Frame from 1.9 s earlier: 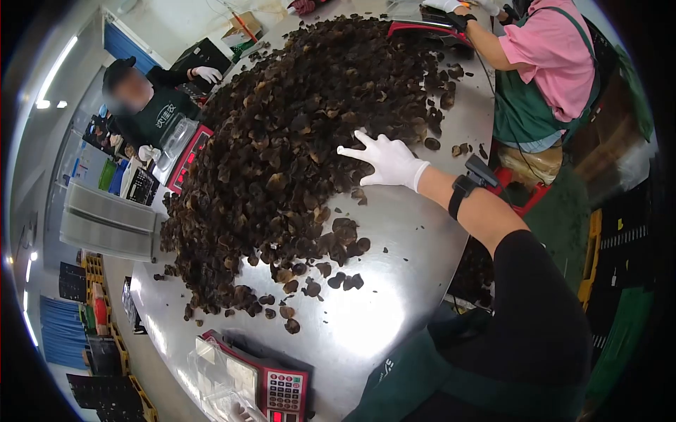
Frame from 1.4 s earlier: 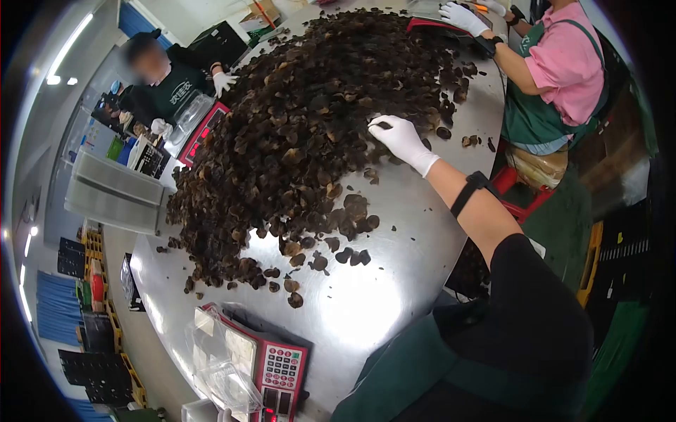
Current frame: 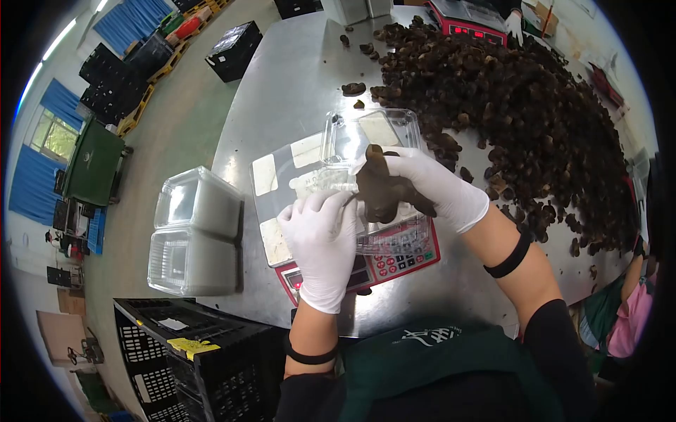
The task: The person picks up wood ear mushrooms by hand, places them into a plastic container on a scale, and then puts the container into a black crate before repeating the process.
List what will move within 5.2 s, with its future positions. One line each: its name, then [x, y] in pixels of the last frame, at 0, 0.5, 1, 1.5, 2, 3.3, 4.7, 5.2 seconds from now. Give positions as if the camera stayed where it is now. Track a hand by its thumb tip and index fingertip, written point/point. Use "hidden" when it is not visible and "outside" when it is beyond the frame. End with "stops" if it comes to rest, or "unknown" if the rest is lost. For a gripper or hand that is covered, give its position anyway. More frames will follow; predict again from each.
handful of wood ear mushrooms: [384, 188] [374, 203] [389, 198] [389, 198] [389, 198] [389, 198] [389, 198] hidden
handful of wood ear mushrooms: hidden hidden hidden hidden hidden hidden [538, 207] [378, 204]
left hand: [350, 205]/[346, 197] [331, 225]/[333, 216] [367, 275]/[371, 264] [421, 260]/[441, 243] [391, 220]/[390, 207] [456, 288]/[456, 283] [343, 216]/[339, 197] [363, 228]/[348, 191]
right hand: [372, 158]/[359, 173] [394, 180]/[384, 174] [400, 302]/[390, 290] [491, 274]/[470, 288] [527, 290]/[527, 287] [483, 292]/[485, 284] [551, 192]/[539, 188] [384, 203]/[381, 186]

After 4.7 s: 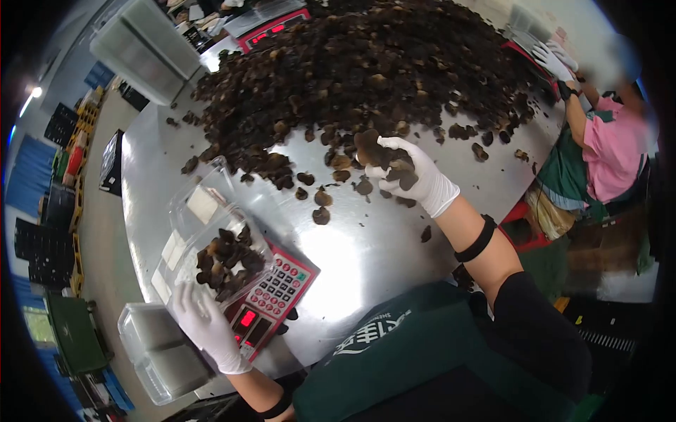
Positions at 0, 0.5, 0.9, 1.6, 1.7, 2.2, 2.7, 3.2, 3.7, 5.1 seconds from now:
handful of wood ear mushrooms: [384, 159] [211, 276] [236, 261] hidden hidden hidden hidden hidden hidden hidden
handful of wood ear mushrooms: hidden hidden hidden hidden hidden [345, 102] [354, 140] [335, 196] [365, 209] [387, 208]
left hand: [202, 296]/[190, 284] [219, 296]/[187, 280] [247, 285]/[219, 255] [247, 281]/[226, 252] [247, 279]/[227, 251] [249, 285]/[229, 257] [244, 287]/[224, 264] [317, 234]/[292, 196] [317, 216]/[325, 201] [324, 216]/[337, 190]
right hand: [383, 138]/[368, 144] [213, 274]/[205, 262] [273, 183]/[260, 158] [263, 64]/[264, 39] [268, 121]/[257, 96] [346, 88]/[343, 94] [348, 119]/[332, 119] [330, 172]/[320, 189] [366, 178]/[353, 200] [401, 172]/[368, 187]

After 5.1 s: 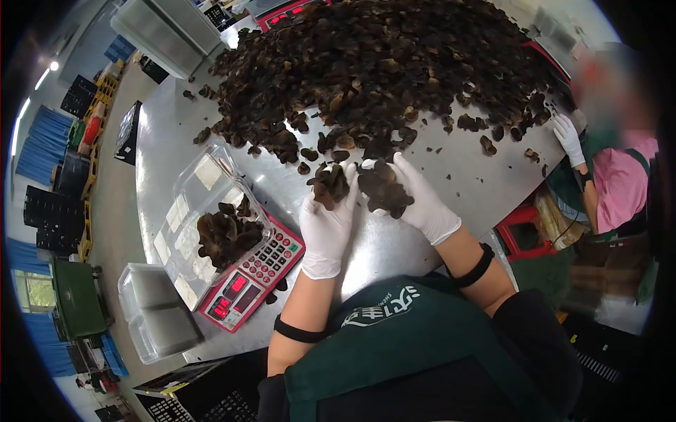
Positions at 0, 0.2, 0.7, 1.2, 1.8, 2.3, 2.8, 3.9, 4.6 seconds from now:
handful of wood ear mushrooms: [382, 189] [389, 185] [393, 191] [385, 183] [347, 208] [358, 204] [205, 225] hidden hidden
small bunch of wood ear mushrooms: [330, 186] [329, 193] [323, 199] [208, 239] hidden hidden hidden hidden hidden
left hand: [318, 190]/[333, 166] [313, 196]/[331, 170] [298, 196]/[326, 172] [191, 238]/[194, 211] [319, 208]/[313, 187] [347, 262]/[339, 249] [205, 263]/[183, 245] [338, 289]/[329, 284] [265, 282]/[269, 275]
right hand: [400, 154]/[366, 166] [394, 187]/[380, 156] [399, 149]/[369, 162] [385, 150]/[364, 160] [331, 207]/[327, 190] [341, 189]/[338, 180] [195, 220]/[193, 210] [342, 288]/[345, 276] [478, 244]/[490, 237]

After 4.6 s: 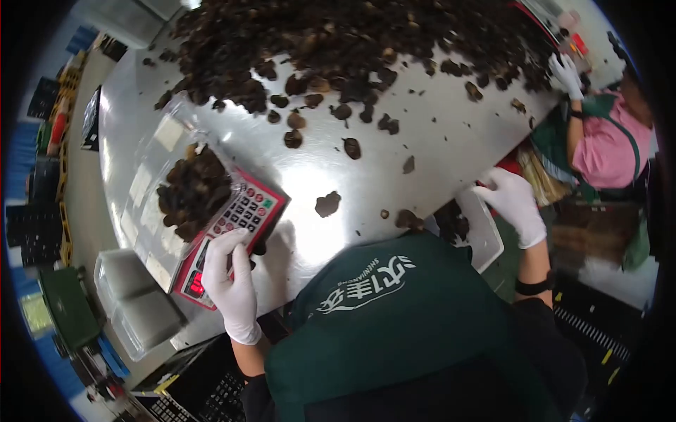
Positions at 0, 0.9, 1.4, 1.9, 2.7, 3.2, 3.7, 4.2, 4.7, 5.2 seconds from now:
dark wood ear mushroom piece: hidden [339, 230] [230, 256] [166, 232] hidden hidden hidden hidden hidden hidden
small dark wood ear mushroom piece: hidden hidden hidden [296, 220] [264, 224] [239, 199] hidden hidden hidden hidden
brown wood ear mushroom piece: hidden hidden hidden hidden hidden [146, 196] [169, 207] [163, 187] [170, 189] [179, 184]
left hand: [239, 246]/[242, 238] [324, 231]/[317, 212] [246, 251]/[209, 241] [174, 222]/[168, 227] [186, 205]/[179, 211] [151, 217]/[154, 218] [155, 212]/[157, 214] [169, 212]/[153, 206] [174, 211]/[165, 207] [173, 209]/[170, 203]
right hand: [474, 190]/[484, 183] [328, 182]/[315, 215] [164, 192]/[149, 180] [276, 200]/[263, 220] [239, 214]/[234, 224] [220, 213]/[208, 207] [172, 218]/[162, 200] [168, 184]/[168, 191] [171, 191]/[173, 192] [179, 181]/[183, 186]

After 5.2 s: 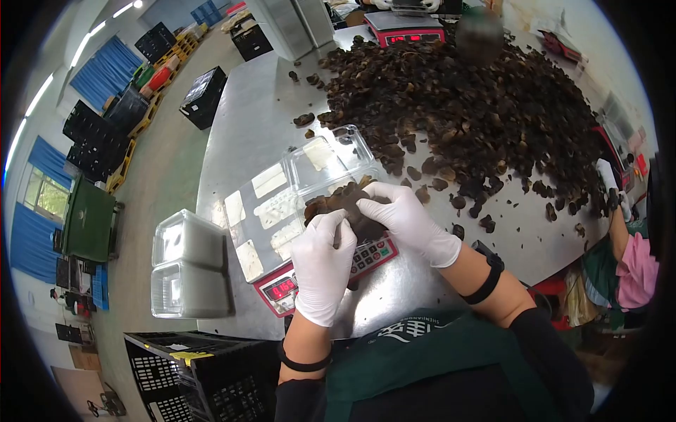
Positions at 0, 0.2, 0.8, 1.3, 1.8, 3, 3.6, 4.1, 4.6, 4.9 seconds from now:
clear plastic clamshell container: [336, 190] [336, 190] [336, 190] [324, 187] [331, 188] [319, 209] [317, 217] [326, 291] outside outside
small dark wood ear mushroom piece: hidden hidden hidden [436, 246] [426, 234] hidden [408, 259] [392, 284] [374, 311] [393, 284]
left hand: [342, 221]/[343, 215] [337, 229]/[338, 224] [395, 297]/[412, 292] [270, 159]/[254, 160] [275, 170]/[271, 150] [298, 257]/[275, 233] [234, 200]/[221, 185] [302, 315]/[280, 290] outside outside
right hand: [358, 203]/[352, 207] [360, 196]/[354, 201] [376, 222]/[374, 214] [423, 229]/[408, 234] [410, 209]/[406, 224] [373, 205]/[362, 176] [386, 241]/[371, 249] [369, 268]/[374, 275] [345, 300]/[340, 309] [366, 268]/[362, 280]

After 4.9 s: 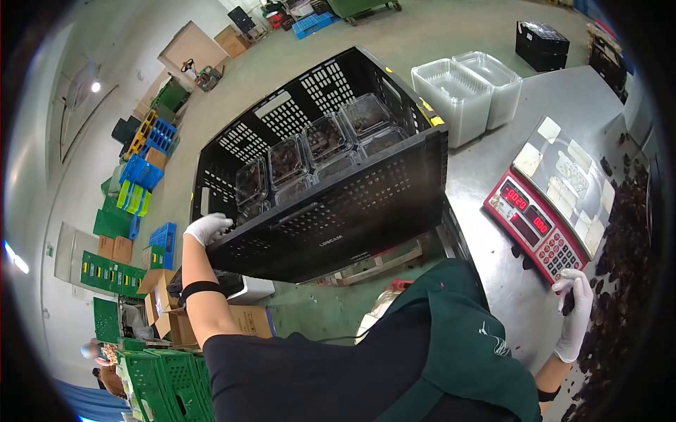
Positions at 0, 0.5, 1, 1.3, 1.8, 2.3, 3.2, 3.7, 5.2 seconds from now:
clear plastic clamshell container: [468, 76] [468, 76] [466, 88] [472, 87] [566, 170] [561, 175] stops
small dark wood ear mushroom piece: [567, 302] [547, 357] [523, 385] [527, 388] hidden hidden hidden hidden hidden
handful of wood ear mushrooms: hidden hidden hidden hidden hidden hidden [629, 292] [623, 333] [602, 357]
left hand: [229, 223]/[227, 218] [487, 81]/[483, 77] [465, 78]/[456, 79] [477, 41]/[466, 36] [572, 201]/[584, 190] [558, 329]/[571, 328] [539, 332]/[555, 331] stops
right hand: [578, 274]/[565, 274] [560, 340]/[553, 331] [539, 372]/[535, 364] [543, 376]/[539, 366] [549, 379]/[547, 370] unknown

